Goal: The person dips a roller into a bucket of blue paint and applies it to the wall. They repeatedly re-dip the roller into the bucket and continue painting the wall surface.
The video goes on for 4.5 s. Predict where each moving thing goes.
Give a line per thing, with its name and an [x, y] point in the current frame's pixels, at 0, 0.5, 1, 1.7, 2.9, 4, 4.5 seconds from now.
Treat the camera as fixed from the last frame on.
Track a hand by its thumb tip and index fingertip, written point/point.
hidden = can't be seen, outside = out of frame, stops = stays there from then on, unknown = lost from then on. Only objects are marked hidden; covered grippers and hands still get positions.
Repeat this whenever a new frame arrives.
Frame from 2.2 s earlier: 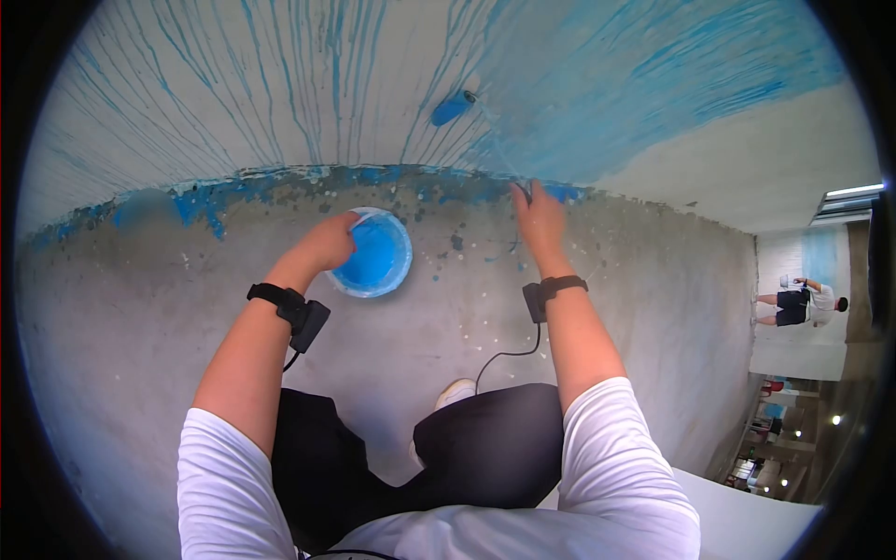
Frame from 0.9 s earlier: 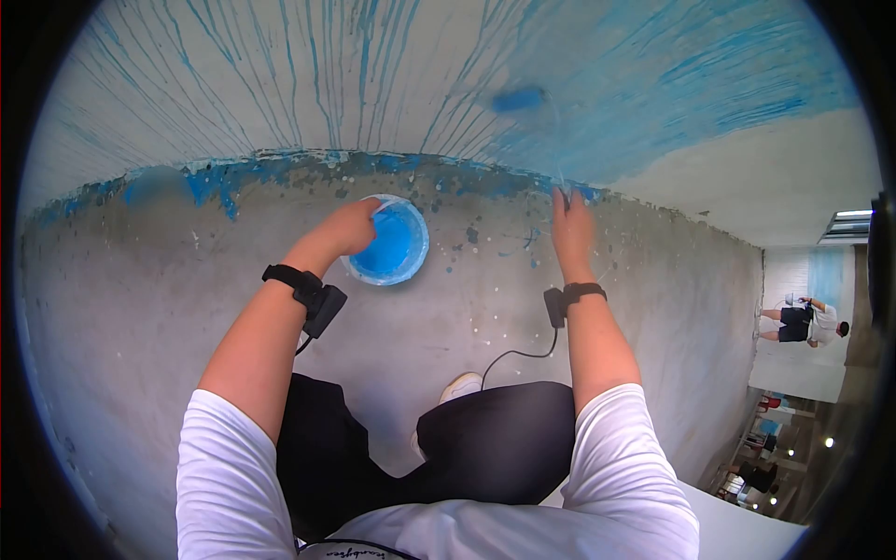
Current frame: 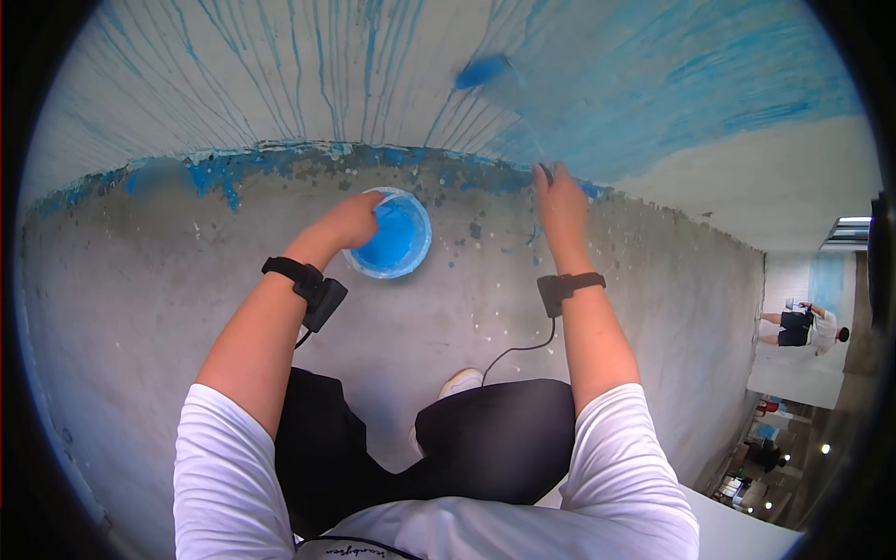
small paint roller: [521, 109] [568, 158] [481, 131] [472, 132] [514, 150] [479, 194] [421, 242]
left hand: [372, 219]/[380, 204] [374, 219]/[382, 206] [372, 218]/[382, 206] [370, 213]/[384, 203] [375, 219]/[385, 206] [346, 210]/[357, 195] [348, 212]/[360, 195]
right hand: [536, 166]/[551, 176] [569, 209]/[577, 218] [517, 179]/[531, 181] [509, 179]/[525, 182] [533, 199]/[544, 204] [511, 232]/[515, 251] [453, 255]/[472, 271]

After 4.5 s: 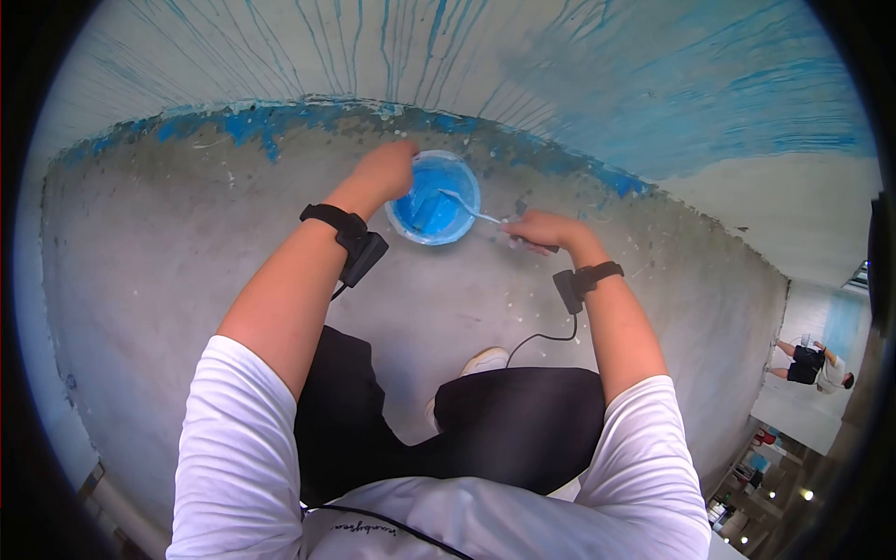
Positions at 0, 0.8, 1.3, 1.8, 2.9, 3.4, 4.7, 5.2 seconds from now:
small paint roller: [470, 210] [463, 207] [460, 205] [459, 205] [483, 212] [484, 214] [488, 214] [564, 152]
right hand: [502, 227]/[519, 247] [478, 221]/[500, 237] [483, 224]/[502, 234] [484, 224]/[502, 233] [523, 234]/[528, 255] [526, 233]/[523, 259] [531, 237]/[543, 256] [581, 195]/[590, 206]

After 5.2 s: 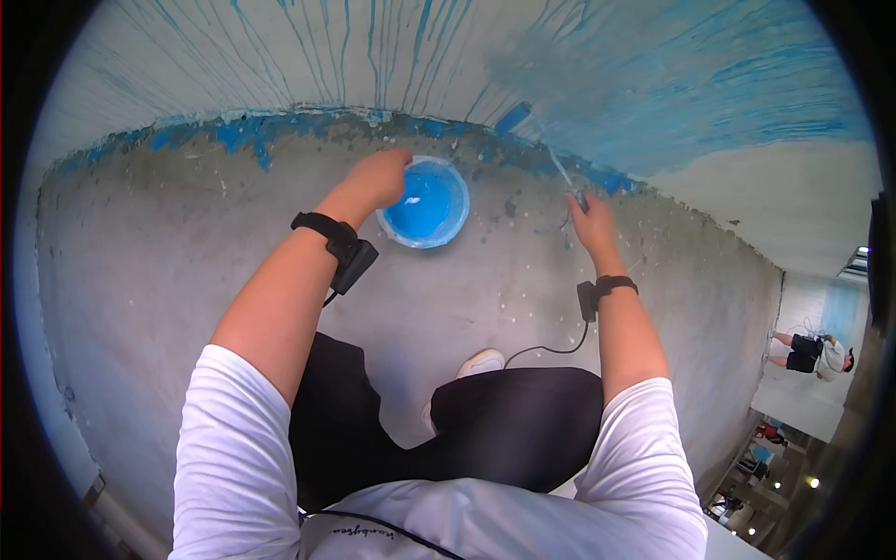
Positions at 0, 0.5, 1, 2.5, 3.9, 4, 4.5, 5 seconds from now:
small paint roller: [550, 151] [577, 120] [551, 95] [511, 120] [567, 152] [557, 147] [510, 120] [499, 113]
right hand: [568, 193]/[578, 203] [574, 169]/[577, 177] [556, 152]/[564, 163] [547, 161]/[560, 170] [577, 189]/[584, 200] [572, 186]/[580, 197] [540, 157]/[551, 164] [530, 151]/[543, 160]

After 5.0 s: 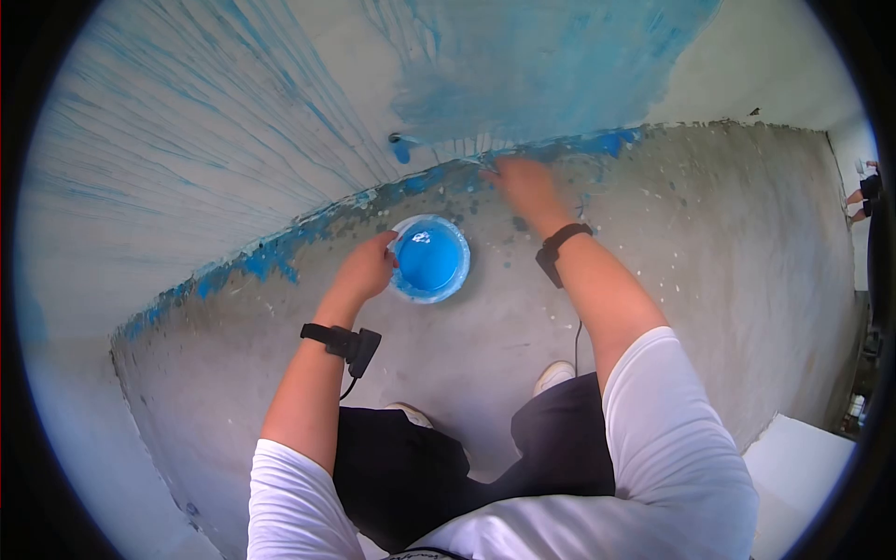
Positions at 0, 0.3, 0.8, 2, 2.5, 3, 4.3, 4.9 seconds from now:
small paint roller: [440, 154] [461, 152] [490, 154] [494, 158] [478, 162] [552, 153] [585, 148] [573, 150]
right hand: [486, 173]/[506, 173] [503, 170]/[521, 170] [530, 174]/[547, 174] [530, 178]/[544, 178] [521, 181]/[536, 180] [574, 182]/[586, 186] [590, 182]/[605, 191] [579, 177]/[585, 204]

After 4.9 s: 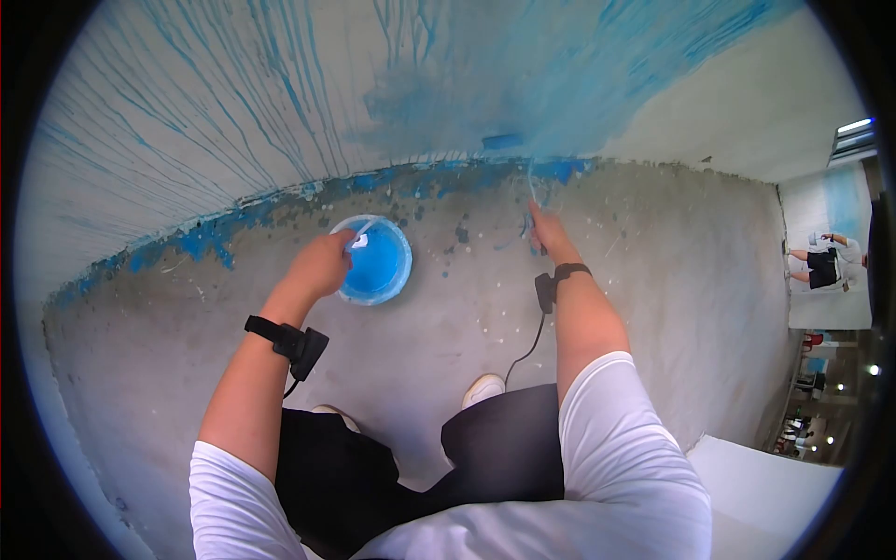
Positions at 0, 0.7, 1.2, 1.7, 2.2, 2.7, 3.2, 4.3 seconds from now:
small paint roller: [529, 172] [502, 173] [462, 172] [465, 171] [504, 172] [488, 183] [504, 175] [453, 176]
right hand: [530, 199]/[532, 225] [526, 205]/[541, 216] [495, 194]/[510, 193] [499, 194]/[514, 192] [521, 205]/[535, 211] [498, 198]/[504, 215] [517, 196]/[524, 210] [466, 186]/[475, 203]

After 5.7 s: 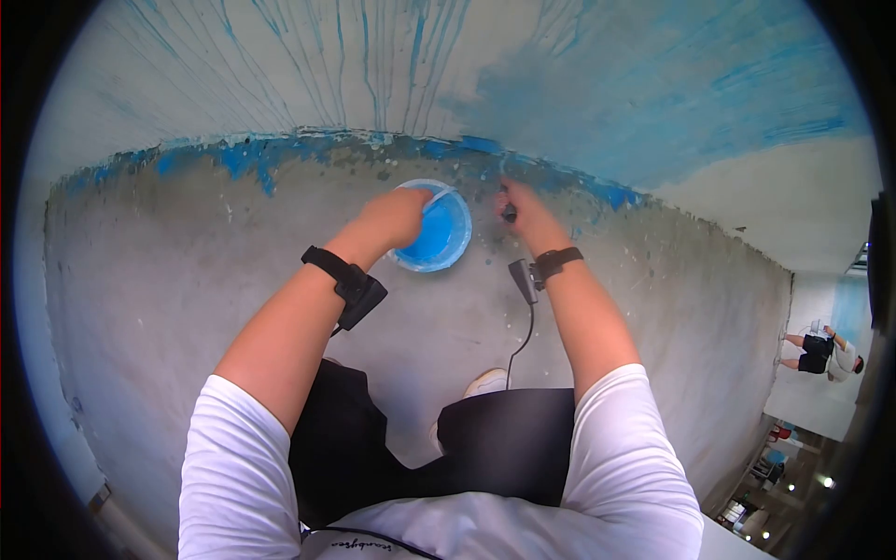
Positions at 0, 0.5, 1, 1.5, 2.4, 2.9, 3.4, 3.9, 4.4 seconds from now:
small paint roller: [500, 165] [505, 167] [525, 178] [478, 225] [453, 229] [454, 217] [443, 225] [467, 218] [469, 232]
left hand: [417, 214]/[427, 199] [416, 213]/[426, 198] [400, 205]/[411, 190] [383, 204]/[391, 193] [397, 205]/[402, 194] [398, 205]/[404, 193] [398, 207]/[405, 193] [398, 206]/[404, 192] [395, 200]/[404, 195]
right hand: [501, 173]/[499, 187] [514, 177]/[514, 195] [550, 204]/[559, 229] [522, 243]/[533, 261] [475, 246]/[497, 256] [484, 235]/[501, 240] [478, 244]/[490, 241] [515, 240]/[525, 233] [507, 250]/[519, 265]

